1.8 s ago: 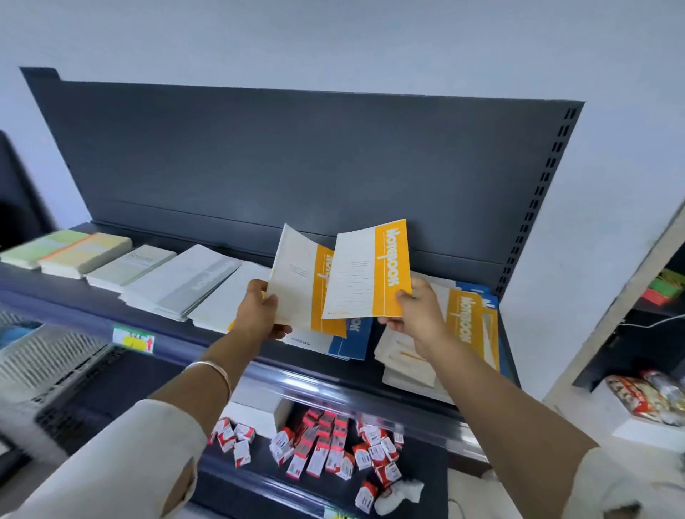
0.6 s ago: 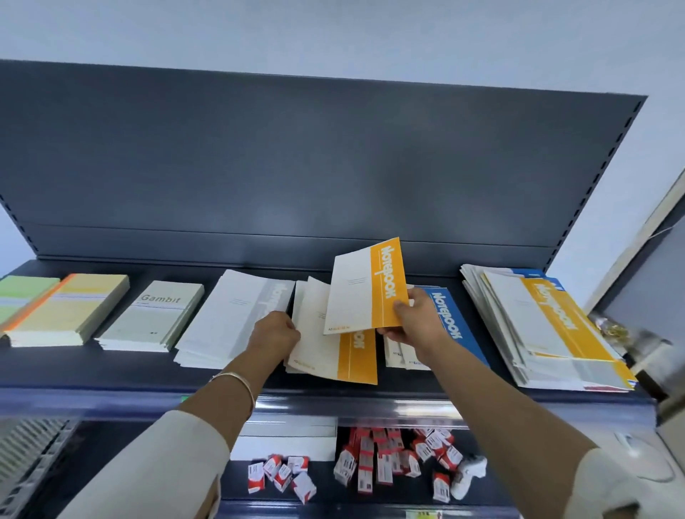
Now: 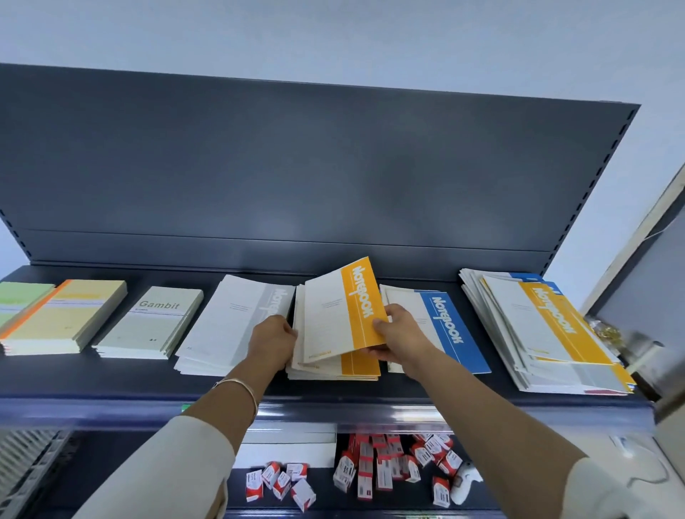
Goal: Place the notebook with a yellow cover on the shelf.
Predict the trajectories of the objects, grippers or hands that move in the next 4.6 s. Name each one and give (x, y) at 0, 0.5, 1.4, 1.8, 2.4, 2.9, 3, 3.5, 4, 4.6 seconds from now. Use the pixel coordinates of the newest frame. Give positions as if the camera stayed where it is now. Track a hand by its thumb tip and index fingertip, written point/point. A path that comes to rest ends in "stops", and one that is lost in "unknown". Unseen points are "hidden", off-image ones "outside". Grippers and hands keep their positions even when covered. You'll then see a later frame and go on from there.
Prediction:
yellow and white notebook: (342, 310) (336, 331) stops
yellow and white notebook: (542, 319) (542, 319) (542, 319) (537, 321) (564, 284) (577, 295) (576, 296) (573, 292) (601, 271) (612, 308)
yellow and white notebook: hidden hidden hidden hidden (571, 347) (527, 321) (524, 320) (520, 317) (541, 314) (570, 347)
left hand: (291, 328)/(290, 335) (325, 306)/(325, 303) (531, 322)/(519, 310) (533, 340)/(500, 319) (559, 294)/(547, 290) (530, 339)/(484, 315) (520, 334)/(482, 316) (502, 323)/(478, 310) (497, 275)/(504, 273) (576, 320)/(569, 310)
right hand: (372, 316)/(374, 311) (383, 317)/(389, 309) (578, 343)/(562, 328) (586, 350)/(567, 337) (601, 306)/(588, 299) (637, 302)/(627, 301) (637, 303)/(627, 301) (630, 297)/(621, 295) (666, 287)/(658, 284) (673, 315)/(667, 313)

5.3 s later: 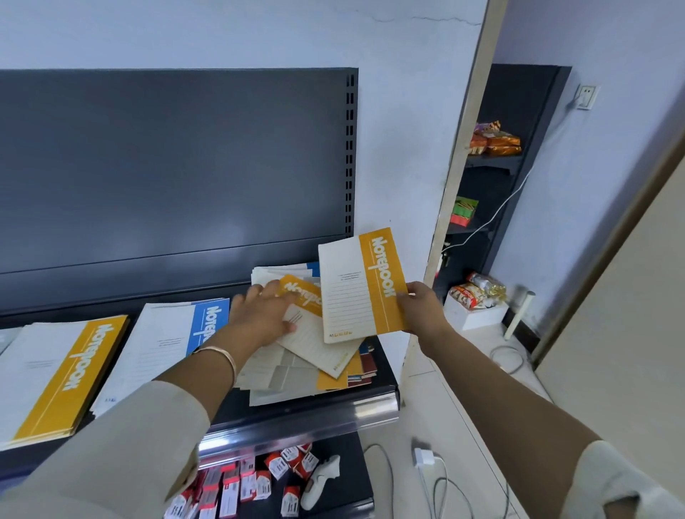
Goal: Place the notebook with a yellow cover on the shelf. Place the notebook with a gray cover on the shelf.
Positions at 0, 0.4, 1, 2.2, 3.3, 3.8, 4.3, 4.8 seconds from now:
yellow and white notebook: (362, 286) (331, 316) (326, 311) (51, 352) (25, 385) stops
yellow and white notebook: (312, 329) (283, 337) (272, 309) (20, 382) hidden hidden hidden hidden
gray and white notebook: hidden hidden hidden (274, 324) (274, 324) (274, 324) (280, 322) (251, 317)
gray and white notebook: hidden hidden hidden (267, 377) (267, 377) (267, 377) (267, 377) (290, 342)
left hand: (294, 322)/(298, 289) (283, 327)/(273, 304) (280, 322)/(280, 312) outside (38, 339)/(45, 325) (229, 324)/(221, 314) (246, 338)/(230, 329) (212, 336)/(213, 326)
right hand: (402, 288)/(397, 287) (366, 310)/(368, 306) (361, 312)/(364, 306) (102, 342)/(112, 335) (132, 334)/(143, 314) (309, 323)/(307, 306) (332, 331)/(326, 314) (327, 317)/(326, 308)

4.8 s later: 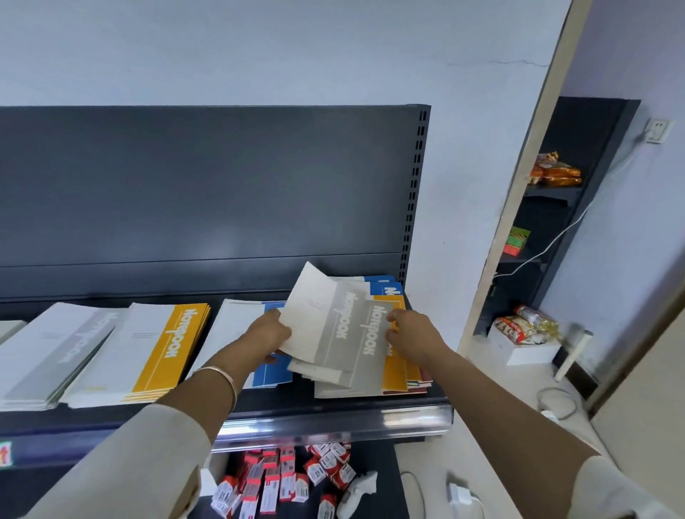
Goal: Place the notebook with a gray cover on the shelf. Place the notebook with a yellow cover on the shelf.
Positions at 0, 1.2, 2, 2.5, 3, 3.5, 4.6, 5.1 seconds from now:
gray and white notebook: (322, 317) (328, 291) (32, 319) (11, 357) hidden hidden hidden hidden
gray and white notebook: (356, 342) (369, 312) (142, 300) (87, 317) (60, 343) (49, 351) stops
yellow and white notebook: (383, 369) (383, 369) (383, 369) (383, 369) (383, 369) (383, 369) (383, 369) (384, 336)
left hand: (287, 329)/(286, 322) (295, 311)/(289, 305) outside outside outside outside (347, 351)/(332, 326) (350, 341)/(333, 322)
right hand: (388, 324)/(387, 317) (355, 308)/(354, 303) (162, 288)/(167, 286) (103, 301)/(110, 297) (61, 340)/(86, 328) (58, 347)/(74, 331) (373, 363)/(382, 347) (421, 340)/(421, 338)

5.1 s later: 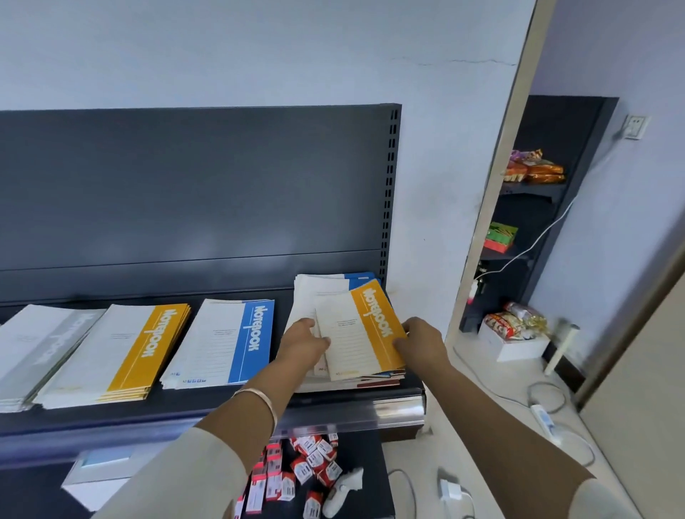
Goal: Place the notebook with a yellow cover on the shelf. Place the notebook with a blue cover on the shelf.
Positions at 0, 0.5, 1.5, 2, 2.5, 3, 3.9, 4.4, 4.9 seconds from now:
yellow and white notebook: (359, 330) (341, 300) (223, 293) (125, 332) (109, 358) hidden hidden hidden hidden
yellow and white notebook: hidden (358, 359) (292, 287) (202, 289) (162, 307) (133, 348) (115, 350) stops
large blue and white notebooks: hidden hidden (361, 324) (361, 324) (361, 324) (361, 324) (361, 324) (338, 326) (327, 306)
left hand: (327, 335)/(311, 318) (317, 312)/(310, 307) (179, 308)/(184, 298) (69, 343)/(81, 336) (82, 355)/(74, 350) (81, 347)/(71, 353) (194, 323)/(198, 319) (298, 348)/(286, 341) (266, 316)/(267, 312)
right hand: (397, 333)/(398, 331) (389, 297)/(383, 309) (313, 296)/(310, 295) (220, 295)/(220, 295) (177, 311)/(180, 309) (137, 356)/(156, 353) (263, 328)/(272, 314) (344, 348)/(354, 326) (365, 319)/(374, 309)

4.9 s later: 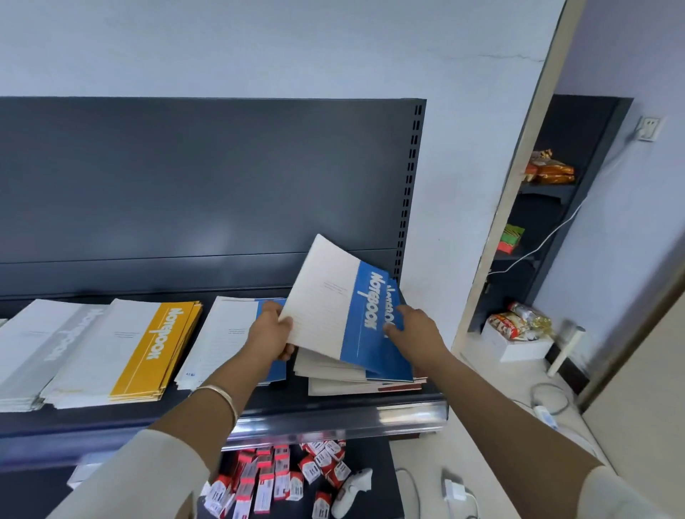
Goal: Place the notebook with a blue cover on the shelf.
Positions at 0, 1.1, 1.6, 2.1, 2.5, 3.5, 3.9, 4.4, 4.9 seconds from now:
large blue and white notebooks: (342, 306) (355, 330) (340, 329) (314, 316) (338, 328) (334, 328) (339, 332) (311, 299) (270, 290)
left hand: (284, 316)/(285, 312) (311, 335)/(299, 339) (304, 340)/(296, 339) (274, 328)/(271, 324) (306, 349)/(295, 336) (295, 334)/(287, 324) (300, 328)/(294, 320) (264, 308)/(262, 300) (227, 300)/(224, 288)
right hand: (385, 321)/(393, 310) (386, 326)/(395, 316) (378, 330)/(379, 320) (398, 323)/(396, 314) (394, 324)/(398, 312) (390, 321)/(391, 314) (386, 332)/(394, 329) (358, 308)/(369, 304) (309, 300)/(307, 295)

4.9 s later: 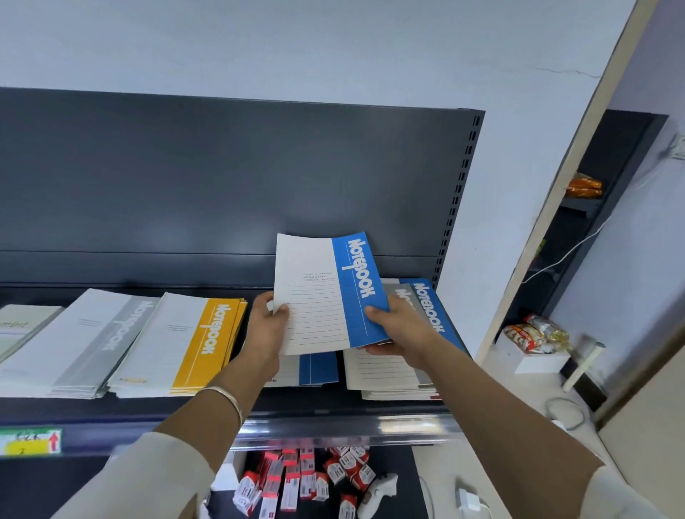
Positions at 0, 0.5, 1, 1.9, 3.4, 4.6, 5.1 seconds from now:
large blue and white notebooks: (329, 293) (375, 310) (389, 332) (409, 332) stops
small blue and white notebooks: (302, 369) (302, 369) (302, 369) (272, 335) (230, 302) (28, 333) (30, 337)
left hand: (284, 301)/(278, 289) (334, 334)/(339, 311) (357, 342)/(344, 330) (263, 337)/(263, 312) (233, 302)/(228, 294) (35, 334)/(48, 331) (33, 341)/(41, 339)
right hand: (366, 306)/(364, 300) (417, 315)/(419, 311) (426, 340)/(435, 317) (297, 352)/(313, 335) (279, 308)/(287, 312) (109, 351)/(124, 341) (95, 355)/(116, 340)

